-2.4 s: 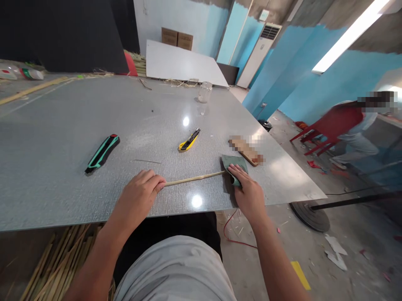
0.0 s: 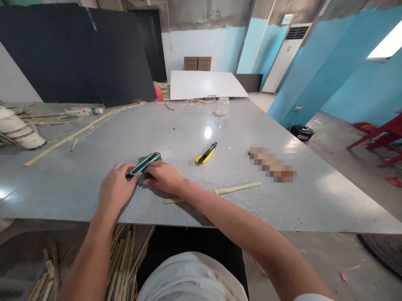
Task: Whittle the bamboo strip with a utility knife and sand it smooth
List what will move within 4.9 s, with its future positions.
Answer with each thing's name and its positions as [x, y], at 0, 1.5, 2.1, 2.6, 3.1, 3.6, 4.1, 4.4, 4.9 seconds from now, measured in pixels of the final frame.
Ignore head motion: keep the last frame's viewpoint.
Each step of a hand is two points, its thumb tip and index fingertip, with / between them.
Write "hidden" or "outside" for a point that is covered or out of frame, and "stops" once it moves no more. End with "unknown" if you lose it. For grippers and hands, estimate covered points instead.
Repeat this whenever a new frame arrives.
green folded sandpaper: [144, 174] [150, 172] [161, 165] [162, 167] [162, 168] [162, 169] [152, 169] [147, 166] [152, 171]
green and black utility knife: [144, 165] [146, 168] [170, 143] [170, 155] [172, 157] [168, 161] [157, 155] [148, 167] [152, 165]
left hand: [138, 171]/[136, 168] [132, 181]/[133, 179] [150, 173]/[150, 167] [156, 178]/[158, 172] [156, 178]/[158, 173] [155, 179]/[158, 173] [152, 179]/[152, 173] [150, 180]/[149, 175] [188, 197]/[191, 188]
right hand: [142, 182]/[144, 175] [188, 159]/[182, 153] [173, 146]/[176, 152] [174, 154]/[180, 165] [176, 158]/[178, 163] [173, 161]/[178, 170] [164, 160]/[163, 161] [149, 167]/[155, 165] [200, 156]/[197, 154]

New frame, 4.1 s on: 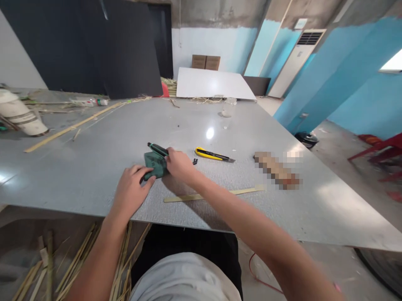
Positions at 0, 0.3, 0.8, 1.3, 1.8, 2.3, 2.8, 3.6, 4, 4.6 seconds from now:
short bamboo strip: [217, 195] [217, 195] [215, 194] [205, 188] [194, 161] [185, 167] [186, 175] [188, 179] [192, 180] [197, 194]
green and black utility knife: [161, 151] [151, 163] [156, 161] stops
yellow and black utility knife: [213, 156] [213, 156] [215, 157] [241, 149] [230, 143] [220, 156] [207, 173] [203, 172] [218, 160] [238, 149]
left hand: [154, 175]/[154, 169] [152, 176]/[151, 171] [190, 197]/[193, 188] [199, 190]/[199, 191] [192, 169]/[190, 173] [190, 170]/[191, 180] [192, 184]/[191, 179] [198, 183]/[190, 190] [201, 183]/[192, 194] [201, 191]/[192, 208]
right hand: [168, 157]/[166, 158] [152, 163]/[158, 162] [204, 156]/[201, 154] [250, 134]/[256, 137] [234, 153]/[231, 144] [213, 159]/[210, 156] [200, 175]/[208, 180] [205, 174]/[205, 176] [220, 162]/[218, 163] [237, 152]/[235, 154]

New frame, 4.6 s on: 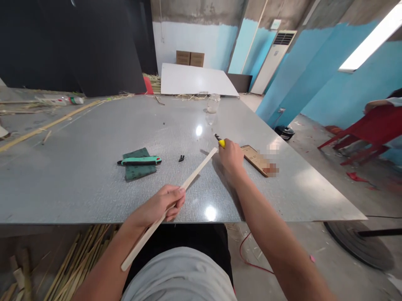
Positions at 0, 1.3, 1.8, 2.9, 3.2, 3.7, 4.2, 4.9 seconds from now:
short bamboo strip: [183, 189] [164, 180] [158, 173] [188, 165] [190, 183] [171, 171] [166, 174] [176, 181]
yellow and black utility knife: [222, 143] [204, 154] [221, 144] [236, 147] [229, 147] [195, 158] [185, 170] [207, 153]
left hand: [186, 186]/[178, 203] [169, 174]/[167, 176] [165, 172]/[165, 171] [133, 169]/[160, 174] [187, 186]/[192, 186] [172, 172]/[174, 181] [169, 170]/[169, 183] [180, 176]/[174, 191]
right hand: [222, 146]/[220, 148] [198, 156]/[206, 161] [210, 143]/[217, 151] [233, 133]/[232, 142] [220, 136]/[221, 143] [185, 158]/[191, 163] [175, 172]/[187, 176] [199, 149]/[207, 159]

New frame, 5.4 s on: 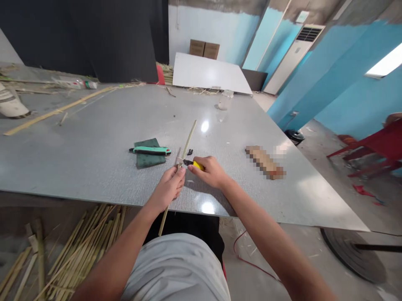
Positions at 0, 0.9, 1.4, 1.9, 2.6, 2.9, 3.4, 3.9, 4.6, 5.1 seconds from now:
short bamboo strip: [180, 166] [188, 172] [182, 166] [184, 169] [183, 165] [183, 166] [179, 168] [184, 171] [184, 172] [178, 169]
yellow and black utility knife: [197, 165] [215, 150] [199, 164] [206, 156] [213, 152] [209, 155] [197, 164] [208, 154] [223, 146] [196, 166]
left hand: [187, 166]/[182, 178] [194, 176]/[185, 185] [187, 168]/[186, 176] [190, 171]/[187, 180] [181, 165]/[185, 176] [182, 165]/[185, 175] [187, 168]/[181, 177] [190, 173]/[185, 182] [189, 174]/[184, 184] [185, 167]/[180, 179]
right hand: [187, 166]/[201, 171] [208, 147]/[216, 158] [190, 164]/[203, 170] [197, 155]/[209, 163] [205, 148]/[215, 160] [200, 153]/[212, 163] [189, 165]/[201, 170] [200, 152]/[210, 161] [217, 143]/[223, 156] [188, 168]/[200, 172]

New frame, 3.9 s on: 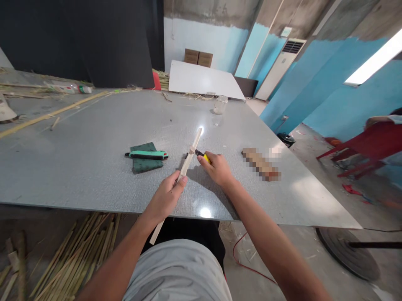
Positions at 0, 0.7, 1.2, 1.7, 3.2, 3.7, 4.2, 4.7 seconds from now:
short bamboo strip: [182, 174] [181, 175] [175, 172] [179, 175] [176, 169] [181, 169] [181, 174] [175, 169]
yellow and black utility knife: [205, 157] [219, 149] [194, 169] [204, 158] [192, 171] [202, 154] [212, 150] [191, 170]
left hand: [188, 177]/[183, 186] [187, 177]/[182, 188] [183, 170]/[177, 182] [187, 177]/[181, 186] [179, 171]/[176, 185] [185, 170]/[178, 184] [184, 174]/[178, 189] [180, 170]/[175, 184]
right hand: [198, 155]/[208, 164] [214, 146]/[220, 159] [185, 171]/[198, 175] [195, 157]/[205, 166] [184, 171]/[194, 177] [196, 153]/[203, 160] [208, 147]/[214, 158] [183, 172]/[195, 178]

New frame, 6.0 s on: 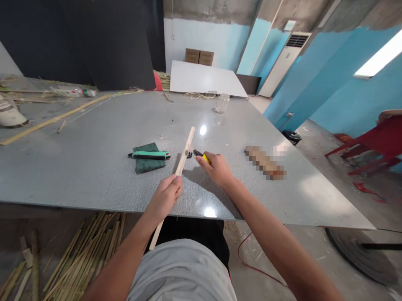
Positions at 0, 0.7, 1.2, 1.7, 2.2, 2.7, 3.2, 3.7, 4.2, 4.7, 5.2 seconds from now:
short bamboo strip: [178, 174] [177, 173] [182, 179] [180, 219] [168, 188] [170, 178] [186, 179] [183, 180] [182, 181] [181, 179] [180, 177]
yellow and black utility knife: [204, 157] [194, 170] [211, 147] [227, 143] [219, 149] [218, 149] [220, 149] [220, 148] [218, 150] stops
left hand: [183, 174]/[176, 190] [182, 173]/[174, 188] [190, 178]/[180, 192] [174, 215]/[160, 225] [174, 188]/[171, 203] [175, 173]/[173, 188] [193, 173]/[191, 188] [189, 174]/[188, 185] [188, 173]/[189, 185] [186, 171]/[191, 170] [183, 179]/[190, 172]
right hand: [196, 157]/[204, 167] [183, 172]/[194, 175] [205, 145]/[212, 153] [221, 139]/[222, 151] [212, 145]/[220, 158] [211, 146]/[219, 158] [213, 146]/[221, 157] [213, 146]/[222, 157] [212, 146]/[221, 158] stops

